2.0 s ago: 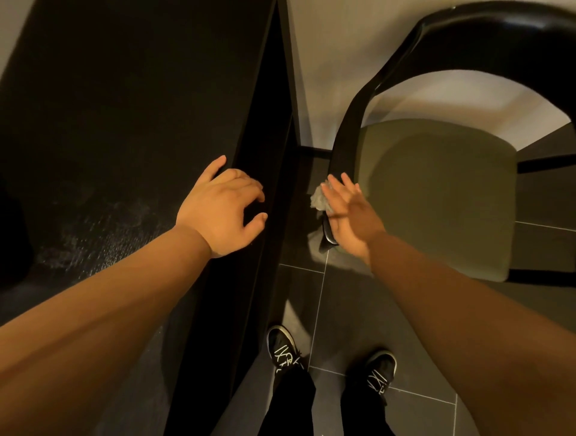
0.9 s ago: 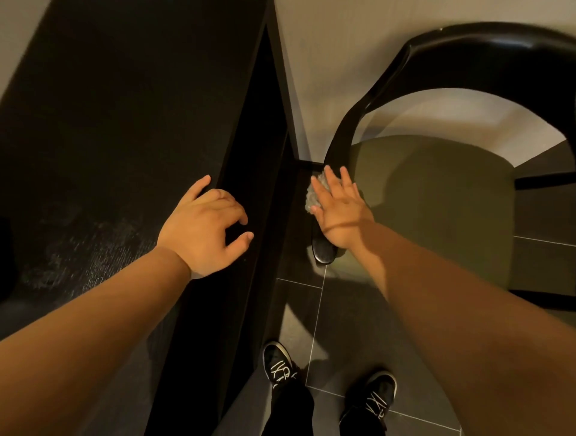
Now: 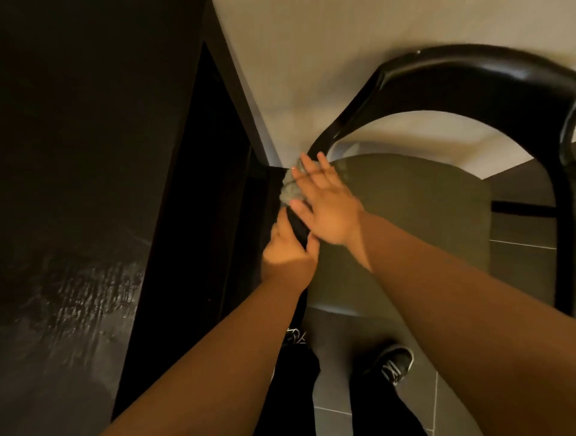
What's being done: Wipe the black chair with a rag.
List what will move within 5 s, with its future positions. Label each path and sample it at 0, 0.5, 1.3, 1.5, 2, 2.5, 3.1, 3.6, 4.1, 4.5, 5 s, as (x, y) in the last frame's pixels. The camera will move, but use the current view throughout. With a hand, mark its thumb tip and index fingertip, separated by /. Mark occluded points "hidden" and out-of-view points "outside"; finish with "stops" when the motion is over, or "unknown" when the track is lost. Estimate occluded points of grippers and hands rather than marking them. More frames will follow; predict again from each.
small gray rag: (295, 183) (307, 169) (302, 172) (328, 133) (330, 125) (362, 95) (395, 78) (378, 90) (401, 73) (385, 78) (420, 67)
left hand: (314, 232)/(285, 208) (311, 228)/(278, 206) (313, 227)/(282, 206) (314, 225)/(282, 205) (312, 224)/(281, 209) (340, 139)/(326, 141) (340, 140)/(327, 141) (337, 143)/(323, 144) (338, 138)/(327, 141) (336, 137)/(326, 138) (336, 137)/(325, 132)
right hand: (294, 199)/(295, 168) (313, 176)/(306, 147) (318, 170)/(294, 142) (335, 138)/(324, 107) (339, 129)/(331, 109) (375, 103)/(362, 71) (402, 94)/(388, 57) (370, 116)/(344, 89) (390, 79)/(383, 58) (376, 95)/(367, 67) (407, 82)/(399, 51)

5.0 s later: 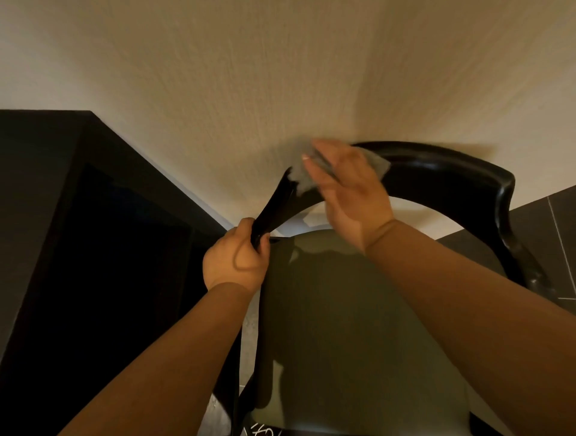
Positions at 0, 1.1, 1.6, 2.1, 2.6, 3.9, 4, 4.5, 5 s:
small gray rag: (333, 166) (354, 165) (380, 166) (406, 163) (431, 173) (438, 173) (443, 173) (461, 178) (477, 186)
left hand: (264, 233)/(254, 225) (265, 233)/(254, 229) (342, 177)/(326, 149) (338, 170)/(320, 149) (339, 169)/(319, 150) (348, 181)/(320, 151) (346, 182)/(321, 153) (342, 189)/(337, 137) (447, 190)/(474, 149)
right hand: (323, 180)/(308, 152) (348, 186)/(336, 152) (393, 196)/(384, 151) (410, 186)/(410, 147) (438, 190)/(444, 156) (450, 189)/(445, 155) (460, 192)/(455, 156) (476, 205)/(493, 157) (475, 191)/(505, 161)

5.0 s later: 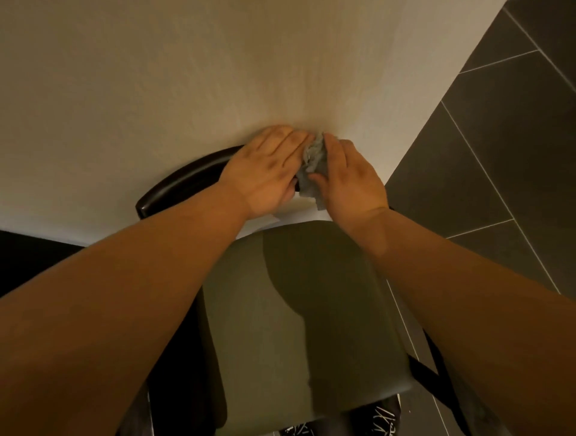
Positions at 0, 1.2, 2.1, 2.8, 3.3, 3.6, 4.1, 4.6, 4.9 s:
small gray rag: (315, 164) (340, 187) (369, 203) (383, 214) (404, 233) (410, 251) (418, 257) (433, 277) (447, 297)
left hand: (293, 176)/(301, 133) (324, 178)/(304, 140) (330, 166)/(302, 144) (367, 189)/(338, 177) (366, 188)/(339, 175) (367, 188)/(338, 175) (370, 189)/(341, 176) (443, 245)/(406, 240) (438, 243)/(409, 238)
right hand: (312, 169)/(330, 135) (336, 209)/(353, 175) (368, 220)/(384, 202) (372, 224)/(397, 212) (396, 235)/(425, 234) (401, 259)/(431, 257) (409, 261)/(428, 271) (420, 281)/(442, 290) (435, 296)/(454, 309)

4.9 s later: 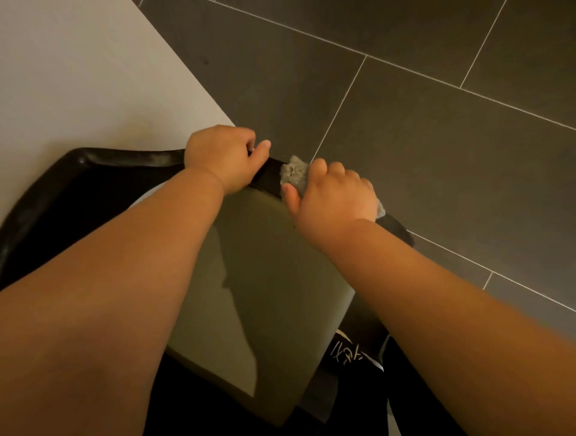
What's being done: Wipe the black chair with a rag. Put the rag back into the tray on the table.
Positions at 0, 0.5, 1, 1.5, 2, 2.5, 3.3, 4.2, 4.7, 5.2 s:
small gray rag: (300, 175) (335, 196) (359, 211) (373, 223) (364, 215) (332, 198) (363, 225) (263, 295) outside hidden
left hand: (265, 138)/(243, 156) (262, 137)/(243, 158) (308, 151)/(291, 167) (306, 149)/(292, 166) (305, 149)/(290, 164) (302, 146)/(289, 161) (282, 209)/(258, 164) (222, 385)/(222, 384) outside unknown
right hand: (288, 184)/(317, 178) (325, 204)/(354, 200) (351, 219)/(377, 212) (364, 239)/(380, 206) (357, 224)/(371, 203) (328, 199)/(348, 194) (365, 260)/(368, 207) (282, 295)/(273, 277) outside unknown

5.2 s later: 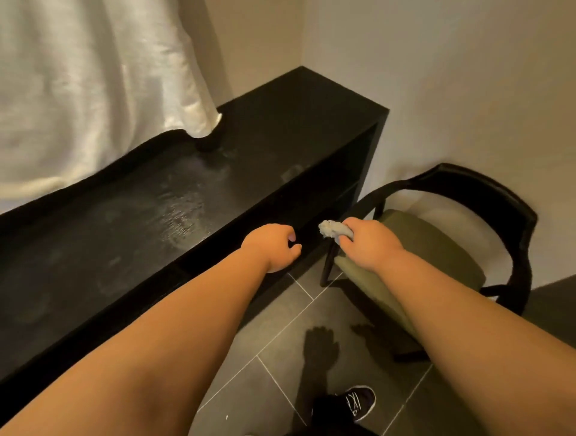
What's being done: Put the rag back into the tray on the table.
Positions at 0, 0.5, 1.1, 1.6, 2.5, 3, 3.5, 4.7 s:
small gray rag: (335, 229) (91, 300) outside outside outside outside outside outside
left hand: (300, 246)/(293, 239) (54, 334)/(54, 328) outside outside outside outside outside outside
right hand: (339, 235)/(345, 239) (98, 304)/(112, 302) outside outside outside outside outside outside

